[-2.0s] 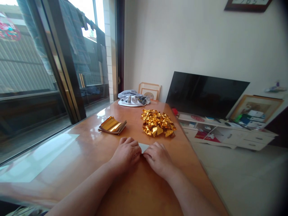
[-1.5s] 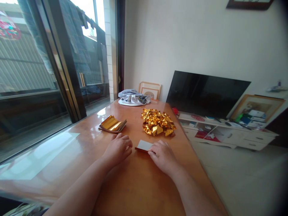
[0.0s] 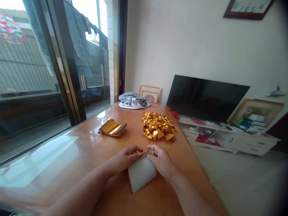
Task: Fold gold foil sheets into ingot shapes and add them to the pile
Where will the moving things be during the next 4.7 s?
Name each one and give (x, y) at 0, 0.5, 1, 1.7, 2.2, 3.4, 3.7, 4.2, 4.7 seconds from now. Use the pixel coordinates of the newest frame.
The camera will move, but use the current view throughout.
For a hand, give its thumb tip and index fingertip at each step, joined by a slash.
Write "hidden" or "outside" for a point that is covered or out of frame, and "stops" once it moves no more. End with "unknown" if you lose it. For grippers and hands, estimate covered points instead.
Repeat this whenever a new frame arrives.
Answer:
gold foil sheet with grey paper back: (142, 172) (140, 172) (143, 168) (140, 165) (143, 166) (142, 160) (144, 159) stops
left hand: (143, 154)/(144, 156) (142, 149)/(140, 157) (134, 149)/(135, 151) (131, 157)/(135, 160) (139, 160)/(143, 162) (138, 175)/(136, 163) (138, 165)/(136, 164) (137, 153)/(137, 156) (134, 156)/(137, 157)
right hand: (148, 156)/(146, 148) (149, 157)/(147, 153) (154, 158)/(152, 156) (154, 159)/(153, 158) (155, 159)/(153, 157) (152, 171)/(150, 168) (153, 177)/(150, 163) (151, 156)/(156, 164) (151, 157)/(154, 159)

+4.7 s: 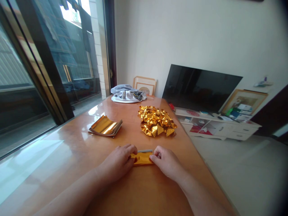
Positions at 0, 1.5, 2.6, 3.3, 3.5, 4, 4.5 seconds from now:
gold foil sheet with grey paper back: (143, 158) (147, 154) (136, 179) (140, 177) (140, 174) (142, 168) (143, 172)
left hand: (134, 159)/(136, 159) (140, 153)/(137, 166) (139, 163)/(136, 166) (138, 176)/(136, 179) (137, 179)/(135, 183) (141, 181)/(144, 177) (144, 183)/(148, 172)
right hand: (152, 157)/(156, 159) (160, 144)/(158, 142) (152, 156)/(152, 158) (150, 164)/(151, 164) (150, 163)/(150, 164) (150, 157)/(151, 159) (148, 158)/(149, 159)

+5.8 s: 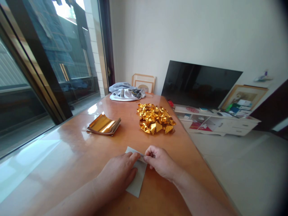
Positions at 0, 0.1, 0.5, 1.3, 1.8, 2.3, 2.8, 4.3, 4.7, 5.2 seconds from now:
gold foil sheet with grey paper back: (139, 172) (138, 172) (139, 173) (139, 173) (139, 173) (139, 173) (140, 174) (135, 175) (134, 174) (132, 174)
left hand: (135, 170)/(140, 162) (134, 170)/(140, 163) (134, 170)/(141, 163) (134, 171)/(141, 166) (133, 170)/(138, 167) (135, 170)/(140, 166) (137, 173)/(141, 168) (131, 177)/(136, 163) (127, 174)/(133, 159) (126, 168)/(131, 158)
right hand: (145, 159)/(147, 159) (145, 158)/(147, 159) (145, 159)/(147, 159) (146, 161)/(145, 156) (148, 161)/(148, 158) (152, 182)/(146, 174) (151, 186)/(149, 181) (148, 196)/(149, 178) (148, 195)/(146, 173) (148, 194)/(145, 171)

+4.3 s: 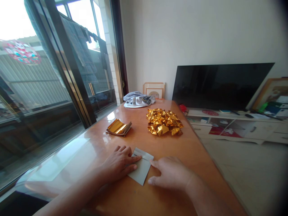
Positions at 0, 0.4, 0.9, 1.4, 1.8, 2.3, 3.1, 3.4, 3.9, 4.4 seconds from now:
gold foil sheet with grey paper back: (140, 166) (140, 166) (138, 166) (138, 166) (139, 167) (139, 167) (140, 161) (142, 157) stops
left hand: (137, 168)/(143, 158) (135, 165)/(141, 155) (134, 160)/(139, 154) (131, 149)/(133, 150) (137, 157)/(144, 160) (136, 158)/(143, 159) (139, 170)/(143, 159) (137, 162)/(141, 160) (137, 165)/(140, 163) (136, 154)/(139, 157)
right hand: (150, 182)/(153, 171) (150, 182)/(151, 167) (150, 181)/(150, 165) (150, 180)/(154, 172) (152, 177)/(154, 171) (151, 168)/(155, 169) (146, 170)/(148, 172) (152, 162)/(154, 167) (151, 168)/(151, 168) (151, 156)/(156, 163)

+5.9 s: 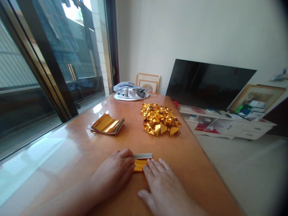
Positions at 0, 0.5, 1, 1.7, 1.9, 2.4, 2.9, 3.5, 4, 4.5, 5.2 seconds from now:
left hand: (135, 164)/(136, 170) (134, 165)/(135, 170) (130, 164)/(131, 164) (130, 165)/(132, 167) (128, 164)/(130, 163) (129, 164)/(132, 165) (131, 166)/(132, 171) (131, 172)/(140, 172) (134, 180)/(140, 176) (135, 181)/(139, 178) (130, 171)/(139, 169)
right hand: (139, 193)/(143, 167) (138, 194)/(142, 167) (139, 192)/(142, 168) (139, 190)/(143, 167) (139, 192)/(143, 168) (139, 193)/(143, 168) (138, 193)/(143, 168) (142, 195)/(143, 167) (151, 190)/(150, 160) (142, 198)/(146, 178) (145, 184)/(141, 182)

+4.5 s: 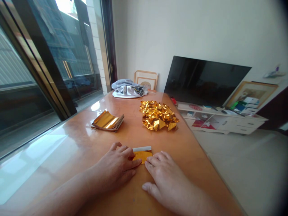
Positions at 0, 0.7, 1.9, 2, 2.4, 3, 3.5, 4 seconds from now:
gold foil sheet with grey paper back: (141, 155) (140, 156) (135, 157) (135, 158) (138, 157) (135, 158) stops
left hand: (136, 171)/(140, 168) (132, 162)/(139, 161) (127, 159)/(135, 160) (127, 159)/(133, 162) (127, 164)/(130, 165) (125, 166)/(131, 162) (126, 166)/(129, 161) (127, 164)/(129, 163)
right hand: (143, 185)/(146, 168) (145, 173)/(141, 172) (132, 181)/(127, 171) (135, 177)/(131, 171) (148, 168)/(147, 172) (143, 165)/(139, 162) (139, 163)/(139, 163) (136, 164)/(134, 160)

